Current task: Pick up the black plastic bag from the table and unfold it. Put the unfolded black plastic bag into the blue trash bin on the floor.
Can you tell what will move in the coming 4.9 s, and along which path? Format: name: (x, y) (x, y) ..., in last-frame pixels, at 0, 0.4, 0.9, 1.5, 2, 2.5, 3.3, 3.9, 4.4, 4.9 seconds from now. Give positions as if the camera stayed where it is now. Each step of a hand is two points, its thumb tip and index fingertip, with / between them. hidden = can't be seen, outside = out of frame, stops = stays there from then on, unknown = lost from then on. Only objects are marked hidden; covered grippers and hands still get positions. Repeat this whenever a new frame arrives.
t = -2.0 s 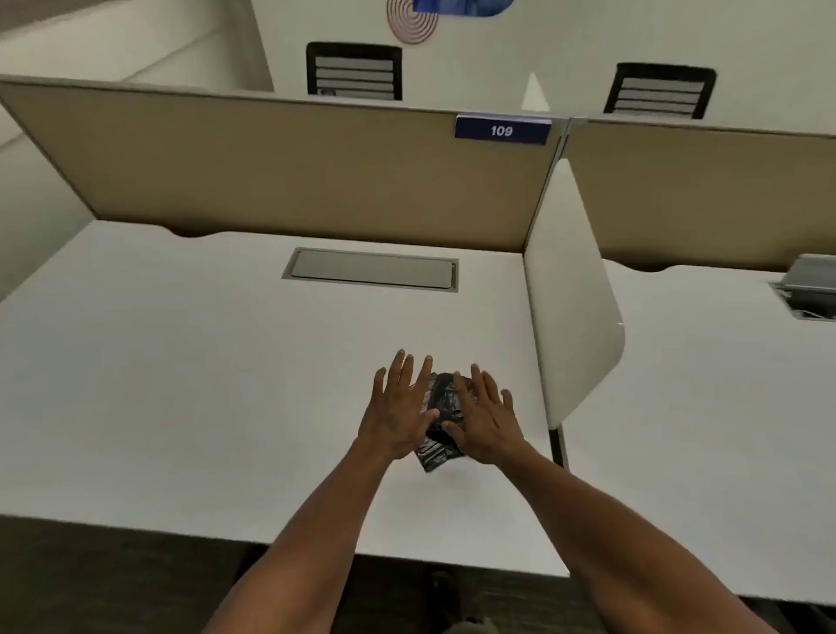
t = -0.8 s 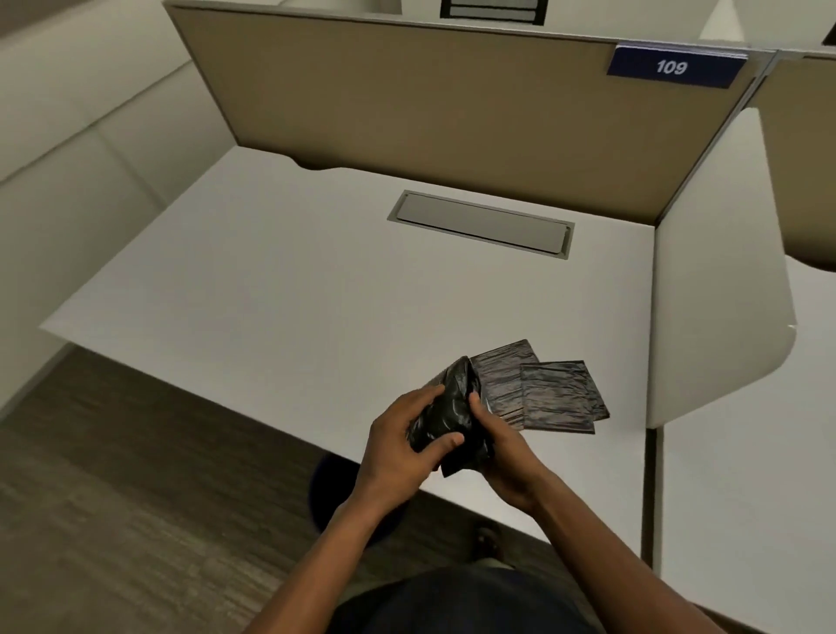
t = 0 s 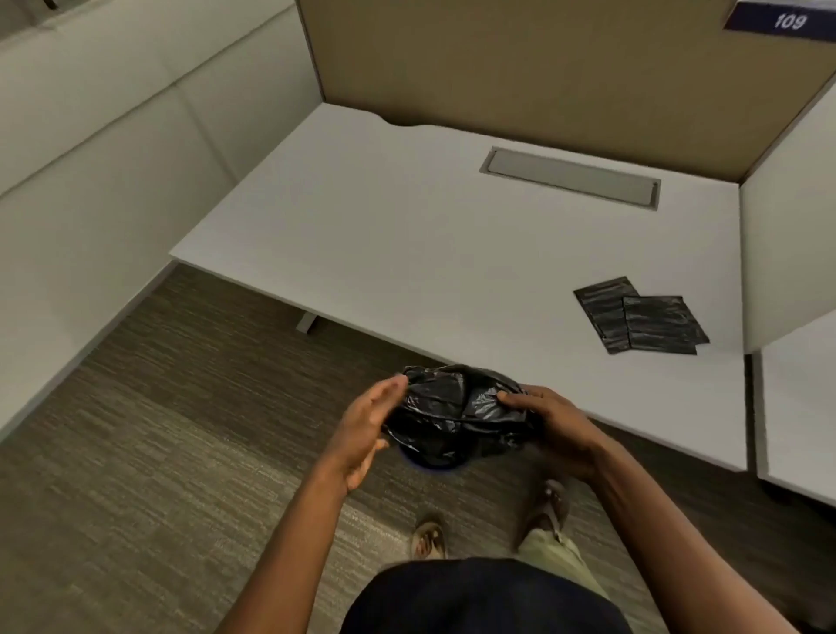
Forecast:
black plastic bag: (457, 412) (472, 434) (520, 448) (497, 517) (462, 537) (458, 484) (428, 496) (405, 514) (397, 482) (407, 462)
left hand: (404, 379)/(411, 377) (358, 426)/(357, 409) (332, 397)/(336, 400) (498, 517)/(489, 482) (381, 463)/(395, 448) (371, 456)/(379, 441) (376, 452)/(361, 412) (372, 433)/(384, 406) (320, 415)/(327, 418) (371, 458)/(373, 448)
right hand: (496, 398)/(487, 404) (562, 410)/(538, 412) (673, 456)/(656, 453) (500, 462)/(480, 490) (511, 480)/(517, 512) (544, 486)/(579, 450) (414, 456)/(411, 457) (400, 476)/(407, 480) (422, 401)/(416, 409) (418, 419)/(429, 379)

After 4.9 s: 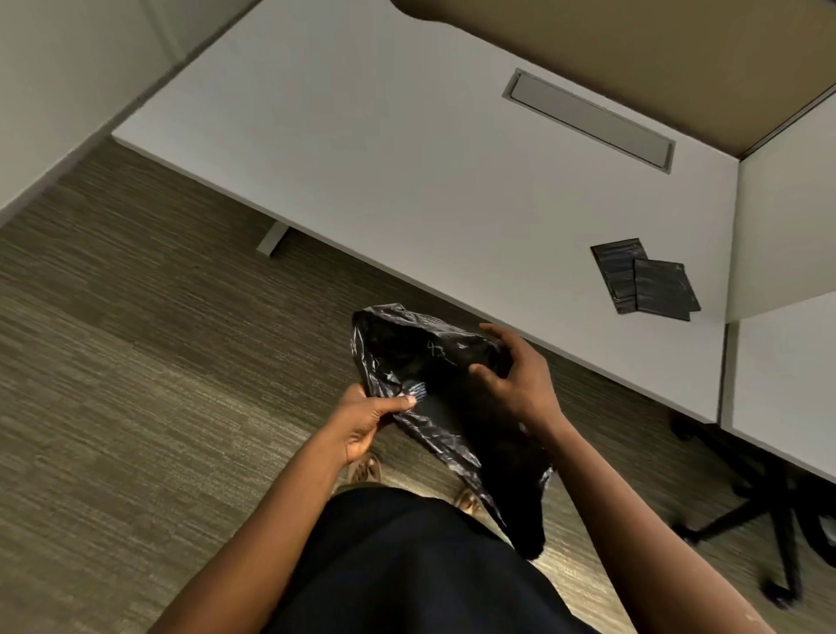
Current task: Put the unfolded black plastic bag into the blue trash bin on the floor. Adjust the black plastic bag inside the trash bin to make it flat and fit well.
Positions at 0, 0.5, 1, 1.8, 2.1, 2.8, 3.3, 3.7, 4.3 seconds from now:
black plastic bag: (457, 412) (463, 426) (427, 412) (447, 365) (435, 368) (422, 393) (421, 351) stops
left hand: (416, 406)/(410, 394) (360, 343)/(362, 338) (328, 394)/(338, 385) (373, 309)/(367, 307) (376, 338)/(386, 342) (364, 364)/(366, 376) (366, 337)/(373, 333) (377, 329)/(378, 324) (374, 327)/(366, 326)
right hand: (470, 369)/(481, 328) (539, 362)/(536, 337) (515, 390)/(505, 375) (512, 336)/(497, 340) (490, 367)/(481, 357) (455, 362)/(453, 361) (459, 330)/(462, 324) stops

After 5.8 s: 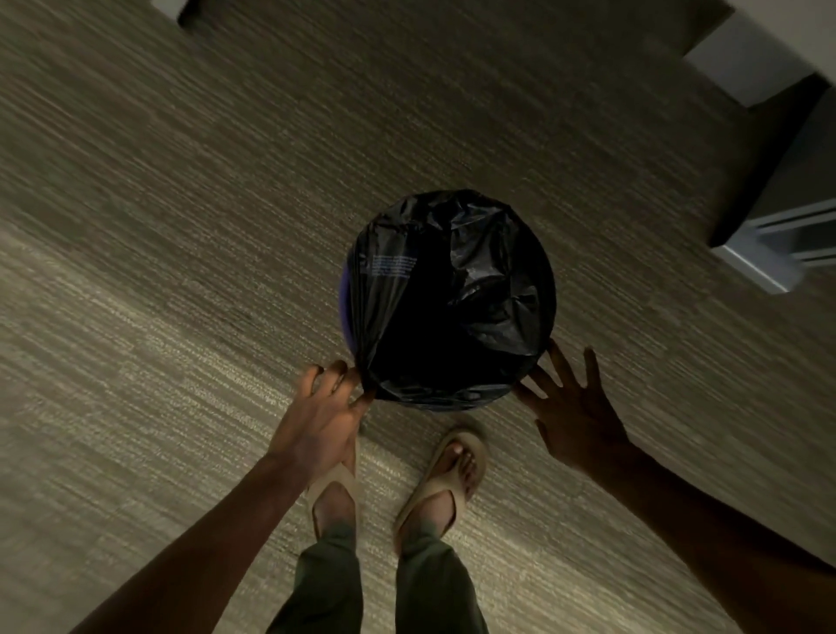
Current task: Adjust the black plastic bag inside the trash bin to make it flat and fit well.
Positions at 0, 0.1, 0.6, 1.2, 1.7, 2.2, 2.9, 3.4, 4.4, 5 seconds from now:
black plastic bag: (452, 301) (451, 300) (451, 295) (439, 297) (434, 297) (445, 299) (436, 297) (440, 298) (438, 297) (403, 254)
blue round trash bin: (448, 303) (448, 303) (448, 303) (448, 303) (448, 303) (448, 303) (448, 303) (448, 303) (448, 303) (375, 250)
left hand: (343, 439)/(357, 394) (350, 431)/(358, 386) (383, 323)/(350, 285) (366, 266)/(352, 260) (308, 231)/(370, 268) (409, 271)/(421, 213) (396, 326)/(404, 313) (409, 327)/(422, 309) (339, 320)/(312, 306) (321, 317)/(320, 302)
right hand: (546, 430)/(514, 375) (540, 425)/(509, 372) (554, 322)/(572, 297) (539, 270)/(528, 285) (540, 266)/(544, 270) (448, 361)/(468, 342) (453, 300)/(460, 291) (464, 325)/(475, 302) (540, 347)/(554, 343) (483, 326)/(469, 319)

